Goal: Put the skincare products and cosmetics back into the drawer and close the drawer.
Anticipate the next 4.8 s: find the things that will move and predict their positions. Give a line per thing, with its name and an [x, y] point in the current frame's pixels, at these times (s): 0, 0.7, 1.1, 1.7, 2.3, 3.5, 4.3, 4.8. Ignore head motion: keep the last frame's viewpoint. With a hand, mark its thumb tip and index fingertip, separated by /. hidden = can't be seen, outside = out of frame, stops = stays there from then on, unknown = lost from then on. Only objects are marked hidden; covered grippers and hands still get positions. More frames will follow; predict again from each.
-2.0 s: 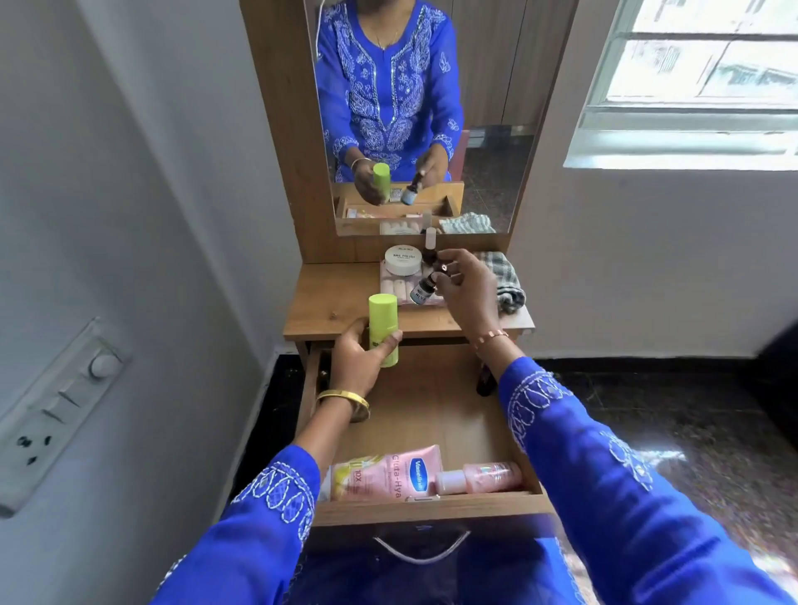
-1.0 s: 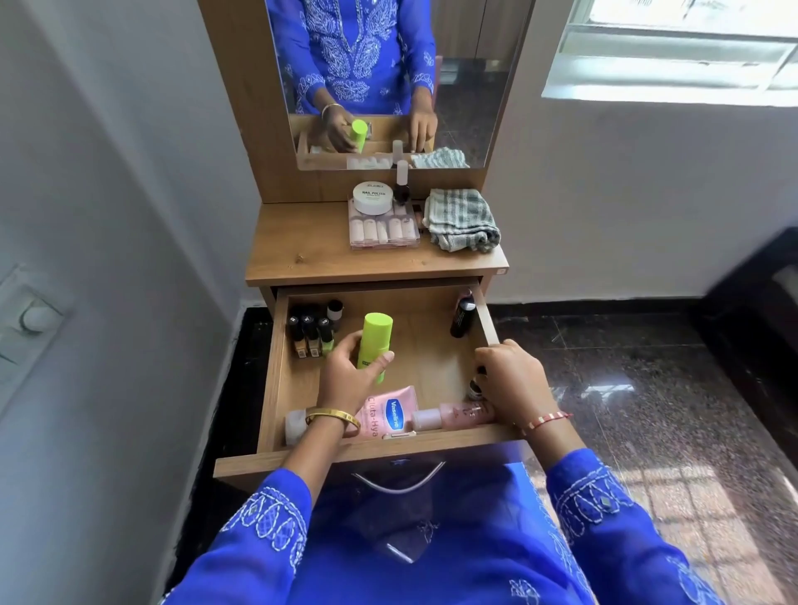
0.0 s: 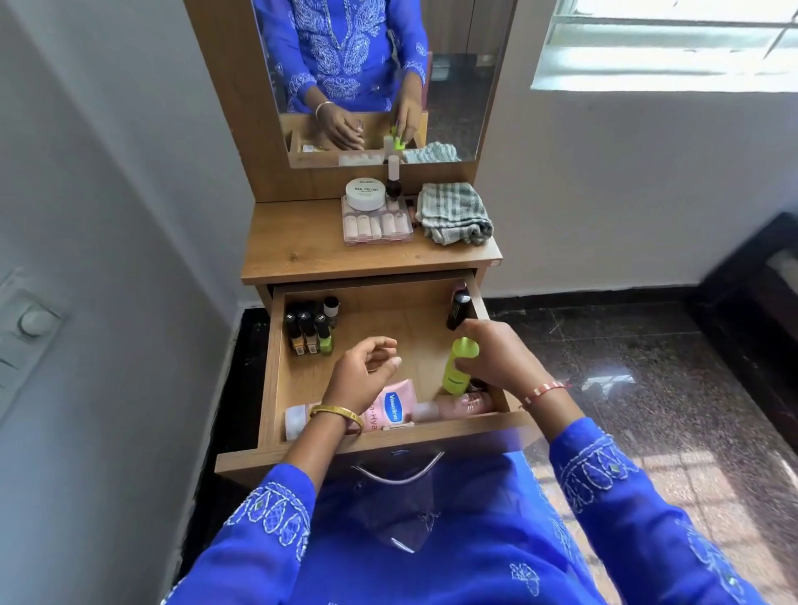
dark nail polish with pale pink cap: [394, 178] [394, 178] [394, 178] [394, 178] [394, 178] [375, 229] [360, 234] [359, 232]
lip gloss tube with black cap: [411, 207] [411, 207] [411, 207] [411, 207] [411, 207] [411, 207] [404, 228] [415, 228]
left hand: [396, 361]/[397, 344] [385, 342]/[394, 335] [361, 247]/[368, 240] [340, 241]/[349, 233] [348, 225]/[356, 217] [380, 243]/[378, 229] [365, 245]/[364, 232] [365, 243]/[364, 232]
right hand: [457, 359]/[456, 334] [424, 329]/[439, 321] [390, 234]/[387, 223] [392, 261]/[379, 255] [409, 187]/[399, 154] [419, 240]/[406, 211] [411, 225]/[418, 234] [417, 225]/[426, 237]

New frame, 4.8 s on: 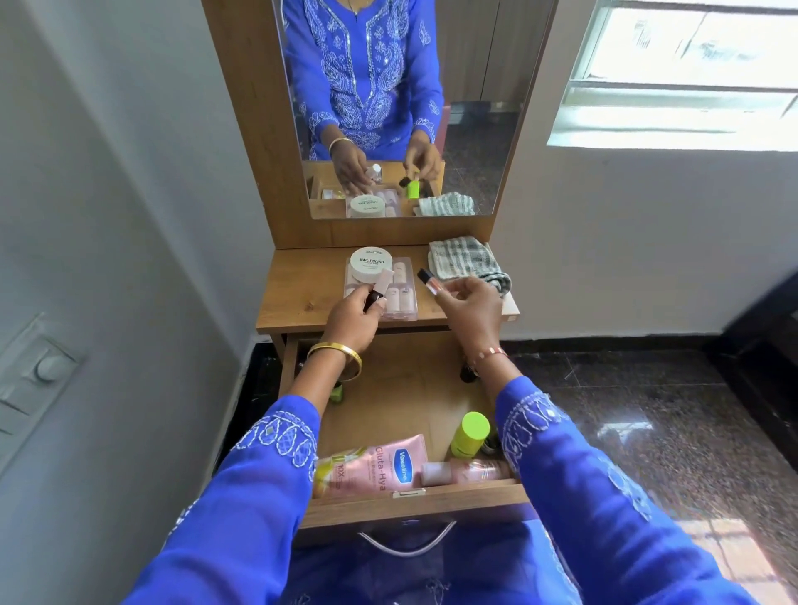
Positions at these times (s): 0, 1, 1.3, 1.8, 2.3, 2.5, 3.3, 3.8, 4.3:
dark nail polish with pale pink cap: [377, 291] [378, 371] [381, 377] [387, 380] [385, 383] [385, 381] [388, 382] [405, 396] [403, 394]
lip gloss tube with black cap: [433, 283] [471, 374] [476, 395] [477, 389] [465, 352] [453, 359] [456, 371] hidden hidden
left hand: [382, 297]/[381, 285] [387, 377]/[386, 371] [390, 383]/[388, 378] [395, 387]/[393, 382] [393, 388]/[393, 389] [393, 388]/[391, 388] [398, 390]/[390, 382] [413, 412]/[398, 371] [414, 410]/[394, 371]
right hand: [434, 281]/[442, 292] [488, 375]/[494, 372] [492, 380]/[490, 373] [493, 377]/[481, 365] [478, 341]/[466, 334] [463, 344]/[453, 337] [458, 349]/[458, 343] [414, 381]/[413, 384] [407, 381]/[408, 380]

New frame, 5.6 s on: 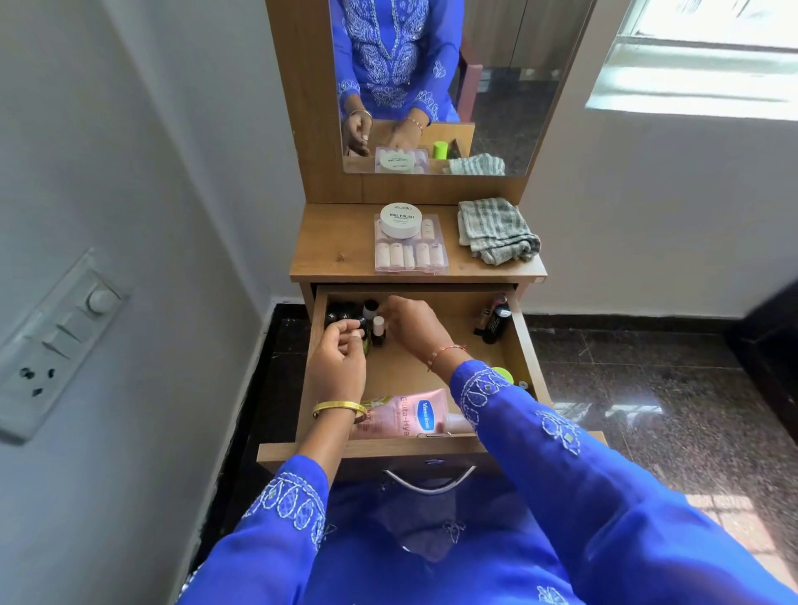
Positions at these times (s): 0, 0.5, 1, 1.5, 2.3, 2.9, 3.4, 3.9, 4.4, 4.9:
round white jar: [400, 220] [400, 220] [405, 241] [401, 245] [440, 300] [418, 342] [362, 370] [347, 380] stops
clear case of press-on nails: [410, 244] [410, 244] [416, 266] [407, 278] [387, 316] [321, 310] [323, 311] [329, 311] [365, 310] [437, 319]
left hand: [353, 330]/[357, 322] [368, 298]/[375, 290] [390, 282]/[387, 285] [397, 297]/[400, 290] [348, 340]/[349, 320] [301, 350]/[300, 330] [303, 347]/[303, 327] [309, 346]/[306, 324] [331, 339]/[336, 320] [405, 349]/[410, 334]
right hand: [394, 323]/[381, 312] [423, 288]/[419, 256] [444, 298]/[431, 283] [389, 252]/[419, 242] [440, 298]/[456, 288] [428, 335]/[425, 334] [365, 367]/[382, 359] [369, 356]/[371, 365] [393, 328]/[393, 321] [461, 328]/[457, 324]

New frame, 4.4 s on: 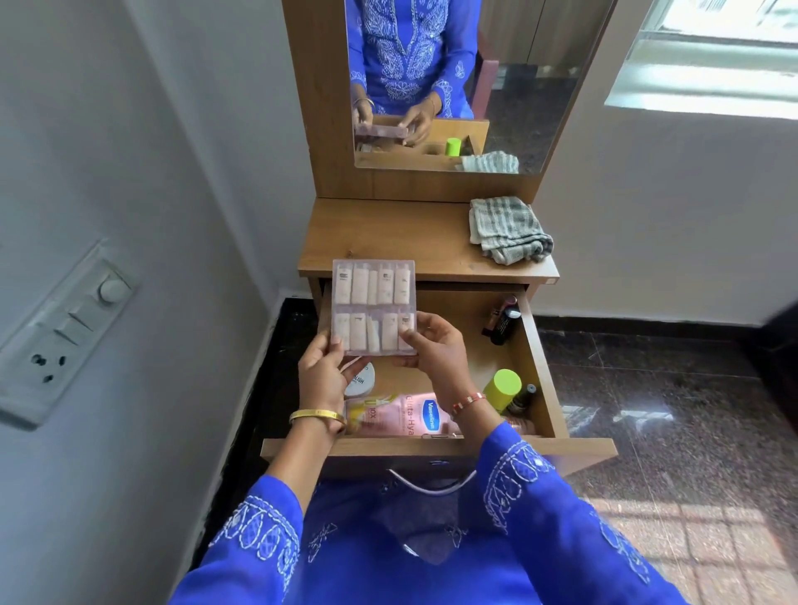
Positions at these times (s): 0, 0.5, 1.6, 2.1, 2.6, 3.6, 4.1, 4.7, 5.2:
clear case of press-on nails: [373, 307] [448, 319] [437, 347] [445, 346] [448, 346] [460, 391] stops
left hand: [338, 335]/[344, 317] [412, 347]/[418, 333] [404, 374]/[408, 358] [413, 387]/[423, 359] [417, 381]/[413, 347] [402, 356]/[413, 345] [395, 354]/[413, 344] [332, 352]/[349, 340] [363, 357]/[380, 354]
right hand: [401, 327]/[400, 319] [470, 328]/[466, 324] [443, 369]/[462, 354] [436, 373]/[446, 358] [434, 377]/[442, 363] [437, 350]/[432, 334] [441, 355]/[432, 342] [440, 347]/[430, 337] [429, 452]/[439, 441]

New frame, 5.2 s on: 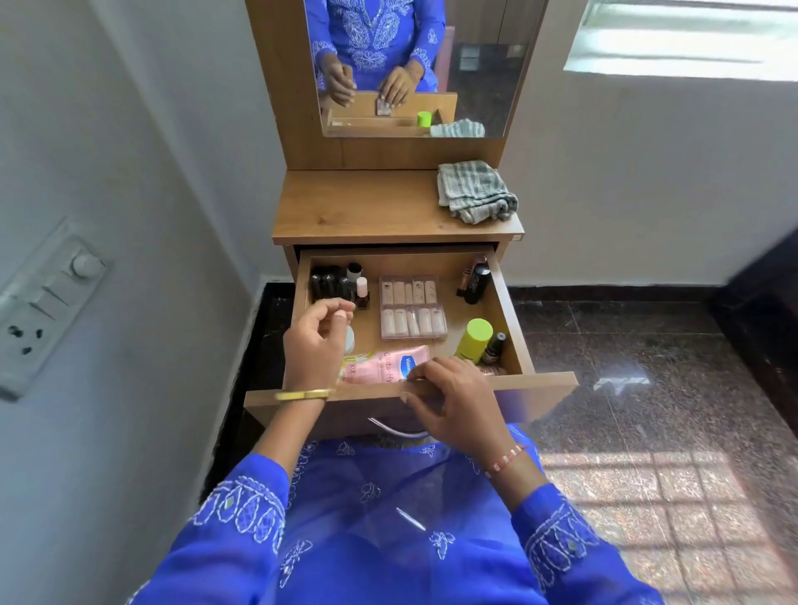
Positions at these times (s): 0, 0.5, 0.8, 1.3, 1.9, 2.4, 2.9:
wooden drawer with metal handle: [409, 404] [408, 407] [407, 386] [405, 343] [408, 346] [406, 317] [400, 275]
left hand: [337, 310]/[353, 306] [388, 393]/[390, 382] [386, 370]/[390, 365] [384, 329]/[383, 323] [359, 363]/[348, 354] [370, 327]/[361, 327] [360, 291]/[343, 285]
right hand: [404, 393]/[413, 384] [409, 396]/[415, 389] [407, 379]/[414, 371] [401, 333]/[408, 325] [457, 338]/[476, 341] [446, 297]/[456, 304] [435, 279]/[451, 271]

